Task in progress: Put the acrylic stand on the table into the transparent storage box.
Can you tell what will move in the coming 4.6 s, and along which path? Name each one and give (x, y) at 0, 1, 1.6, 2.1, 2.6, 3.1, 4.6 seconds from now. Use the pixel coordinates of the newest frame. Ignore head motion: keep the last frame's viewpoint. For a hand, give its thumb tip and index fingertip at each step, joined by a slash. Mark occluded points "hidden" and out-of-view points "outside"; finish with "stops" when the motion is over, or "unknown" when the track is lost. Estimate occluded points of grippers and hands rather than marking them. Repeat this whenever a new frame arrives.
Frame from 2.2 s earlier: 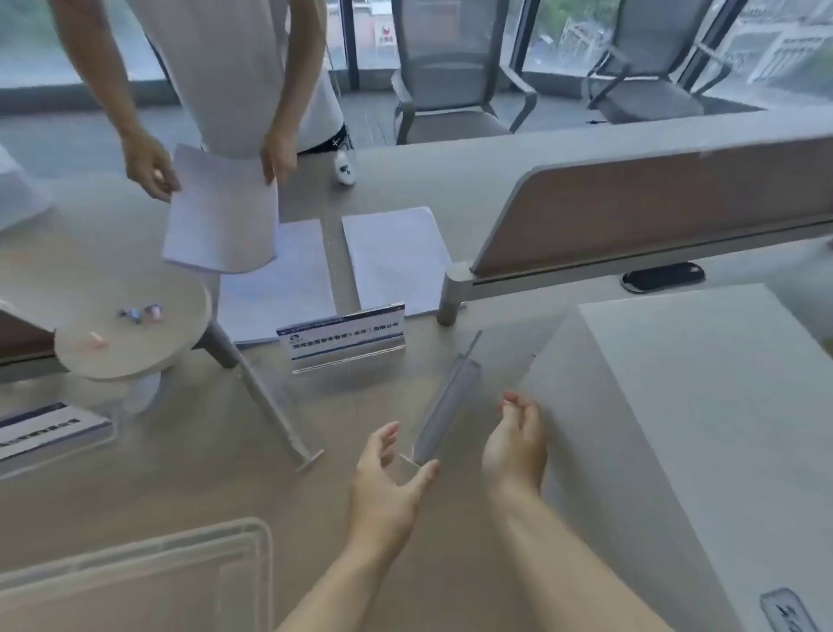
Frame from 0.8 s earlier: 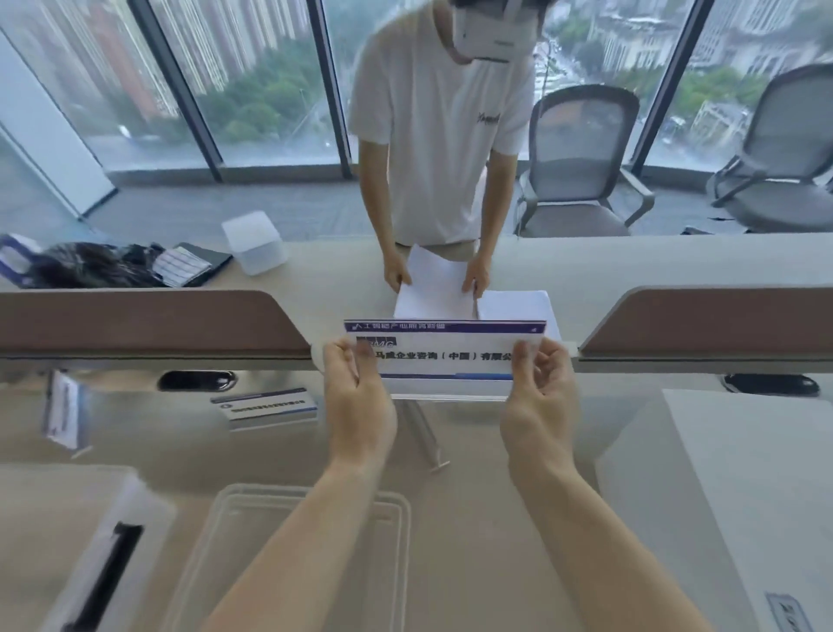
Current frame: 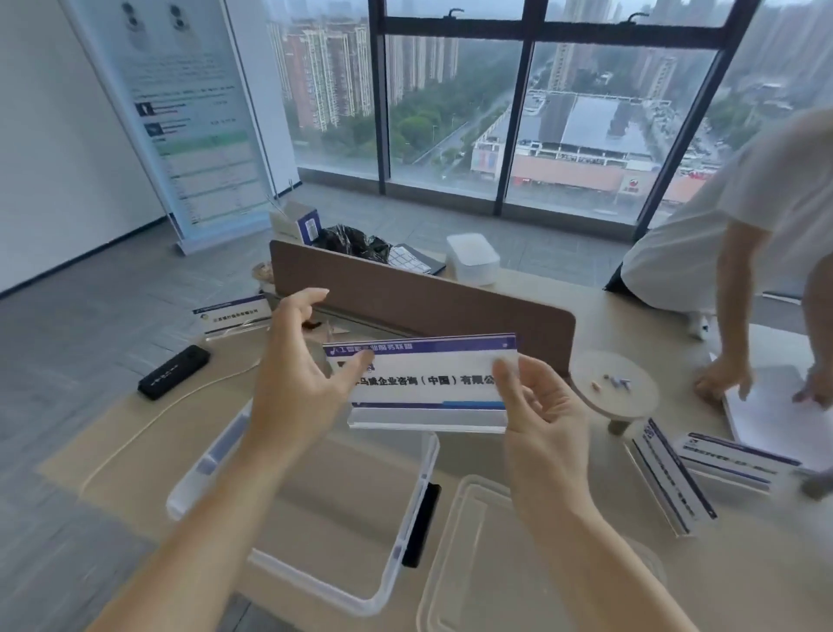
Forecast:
acrylic name stand (KPMG card): (424, 382) (262, 463) (275, 435) (272, 431) stops
left hand: (376, 349)/(337, 294) (257, 451)/(276, 453) (257, 455)/(271, 443) (254, 450)/(265, 424) (368, 368)/(379, 355) (605, 464)/(614, 460) (691, 446)/(695, 439)
right hand: (502, 357)/(485, 361) (276, 467)/(276, 455) (272, 465)/(274, 458) (273, 460)/(279, 453) (395, 422)/(393, 419) (828, 625)/(792, 606) (769, 471)/(765, 464)

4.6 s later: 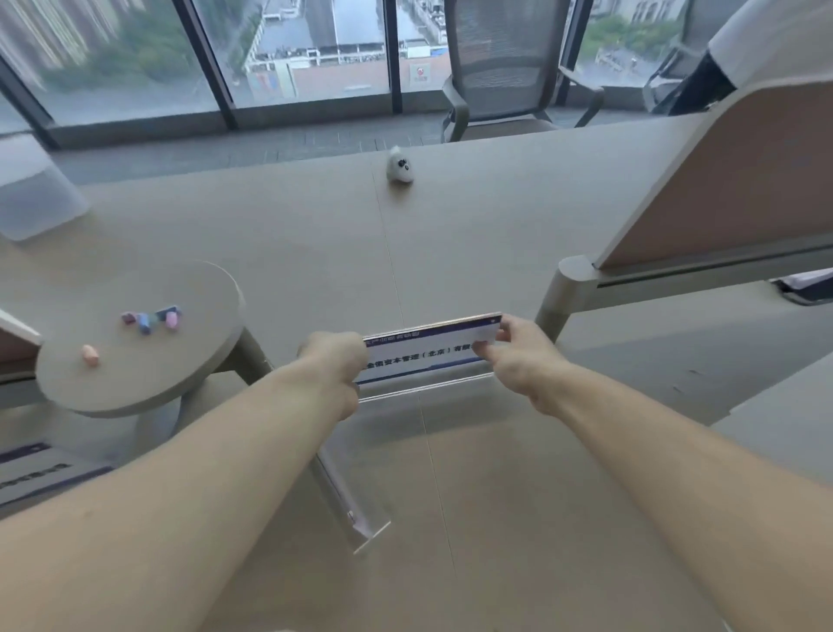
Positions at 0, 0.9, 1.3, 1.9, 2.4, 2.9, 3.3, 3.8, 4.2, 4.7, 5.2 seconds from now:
acrylic name stand (Beijing capital firm card): (427, 356) hidden hidden hidden hidden hidden outside outside outside hidden hidden

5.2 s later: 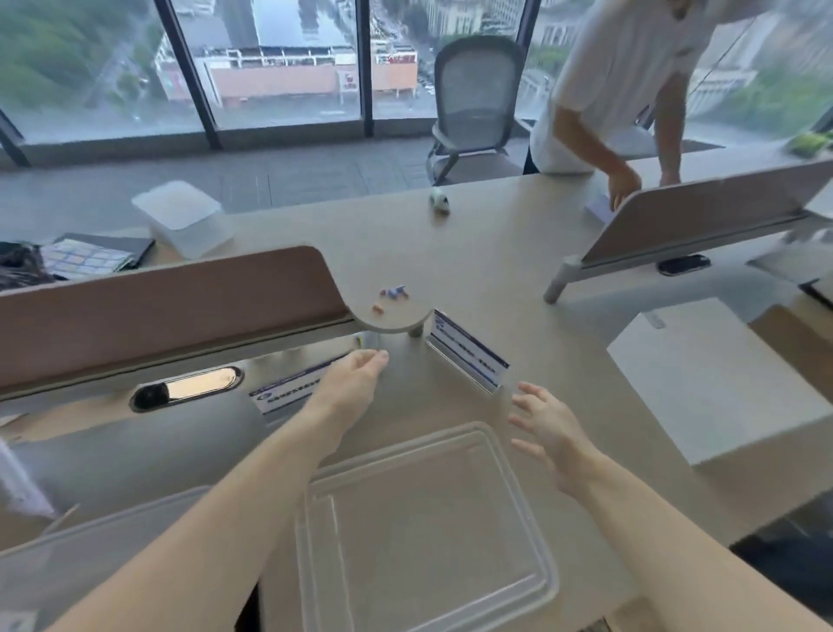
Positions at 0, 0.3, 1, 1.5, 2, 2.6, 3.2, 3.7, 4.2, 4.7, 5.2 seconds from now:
acrylic name stand (accounting firm card): (466, 351) (466, 351) (469, 351) (489, 368) (530, 337) (456, 336) outside outside outside outside outside
left hand: (382, 352)/(389, 356) (442, 349)/(445, 350) (445, 329)/(437, 317) (463, 360)/(460, 362) (494, 320)/(487, 319) (447, 306)/(435, 312) outside outside outside outside outside
right hand: (519, 399)/(513, 386) (580, 397)/(580, 386) (493, 369)/(500, 368) (527, 353)/(527, 362) (600, 322)/(587, 331) (542, 324)/(559, 286) outside outside outside outside outside

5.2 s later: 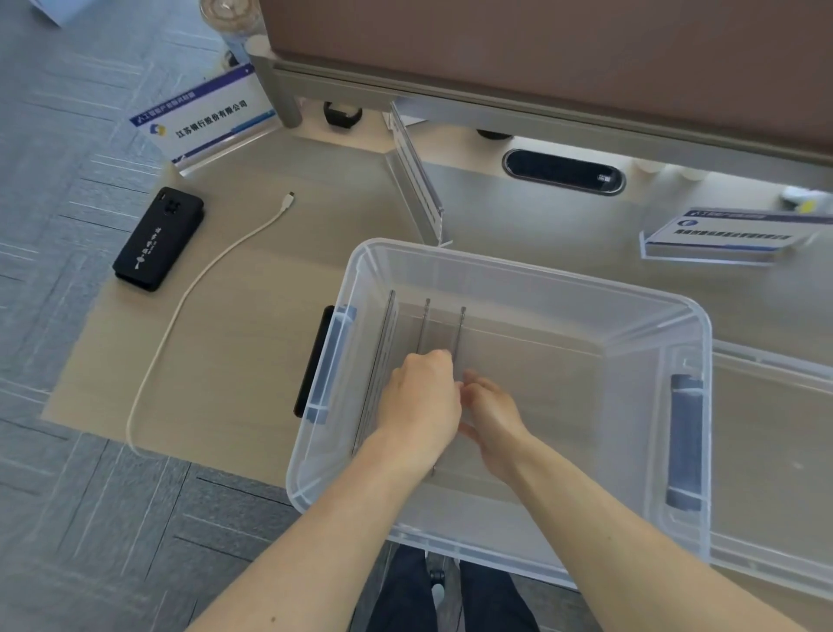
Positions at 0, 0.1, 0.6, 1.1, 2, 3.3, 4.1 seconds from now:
acrylic name stand (accounting firm card): (456, 371) (455, 373) (462, 387) stops
acrylic name stand (fund management card): (729, 236) (729, 236) (729, 236) (729, 236) (723, 234) hidden outside
left hand: (453, 377)/(444, 379) (454, 377)/(444, 375) (589, 168)/(563, 161) outside/(826, 54) (675, 213)/(662, 207) unknown
right hand: (461, 399)/(465, 374) (462, 399)/(465, 375) (604, 300)/(586, 277) outside (795, 237)/(804, 219) unknown

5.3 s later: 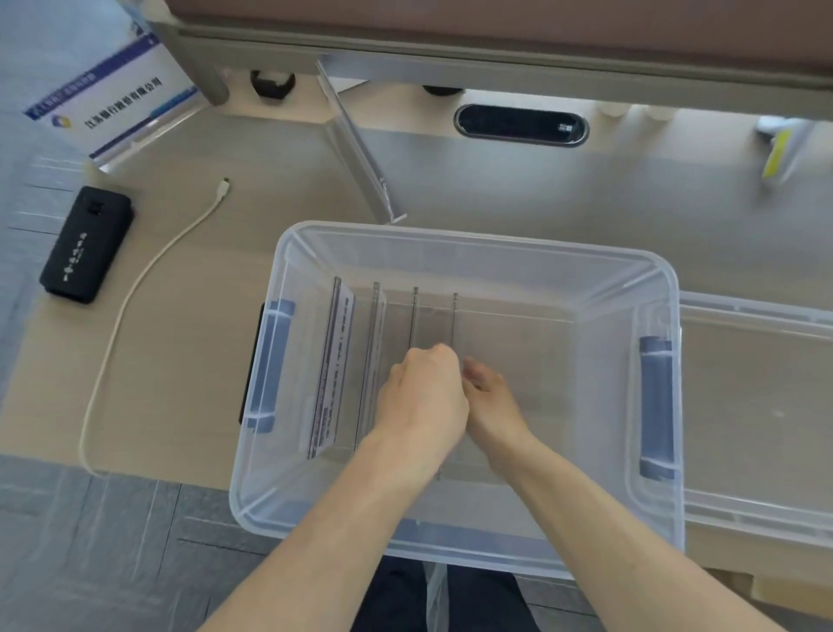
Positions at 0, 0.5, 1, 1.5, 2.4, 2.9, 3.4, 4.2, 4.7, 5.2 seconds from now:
acrylic name stand (fund management card): (452, 358) (451, 355) (449, 337) stops
acrylic name stand (M logo card): (359, 146) (359, 146) (359, 146) (359, 146) (367, 145) (374, 131) (504, 10) (665, 280) (520, 397) (501, 378)
left hand: (444, 372)/(445, 373) (447, 372)/(442, 376) (415, 142)/(397, 137) outside (318, 88)/(307, 101) (310, 97)/(319, 92) outside (796, 160)/(742, 240) (525, 370)/(534, 383) (511, 359)/(495, 351)
right hand: (448, 372)/(451, 367) (452, 375)/(466, 355) (524, 246)/(525, 204) outside (399, 164)/(395, 153) (424, 128)/(420, 130) outside (738, 281)/(731, 242) (541, 400)/(530, 372) (529, 386)/(518, 359)

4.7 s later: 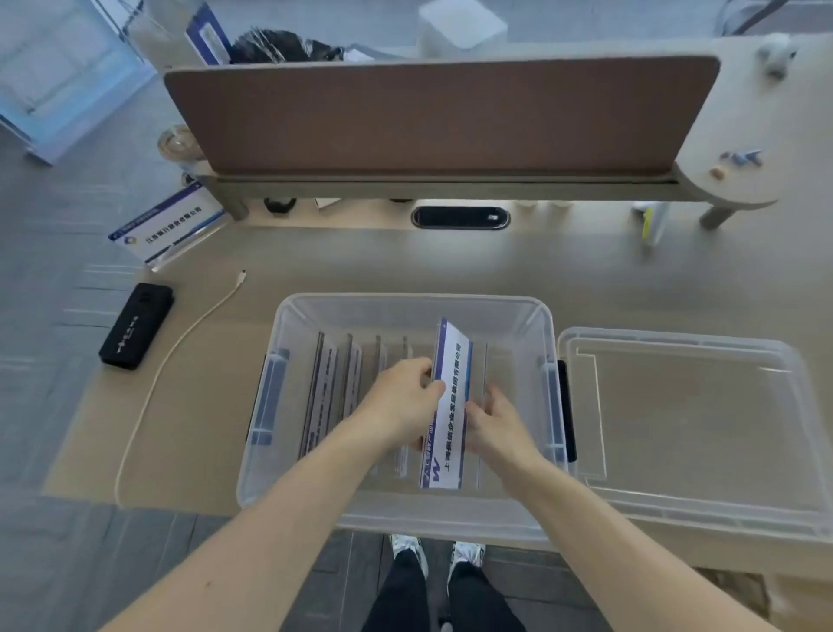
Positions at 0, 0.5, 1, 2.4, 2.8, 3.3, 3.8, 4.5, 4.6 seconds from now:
acrylic name stand (Jiangsu bank card): (169, 227) (169, 227) (169, 227) (169, 227) (169, 227) (167, 224) (163, 238) (28, 16) outside
left hand: (440, 378)/(449, 388) (448, 382)/(441, 379) (442, 387)/(431, 379) outside/(47, 228) (24, 213)/(54, 236) (121, 236)/(127, 236) (109, 235)/(111, 233) outside outside
right hand: (464, 405)/(458, 388) (471, 406)/(467, 389) (451, 404)/(449, 389) (338, 189)/(351, 193) (171, 166)/(196, 173) (189, 202)/(207, 206) (173, 223)/(176, 223) outside outside

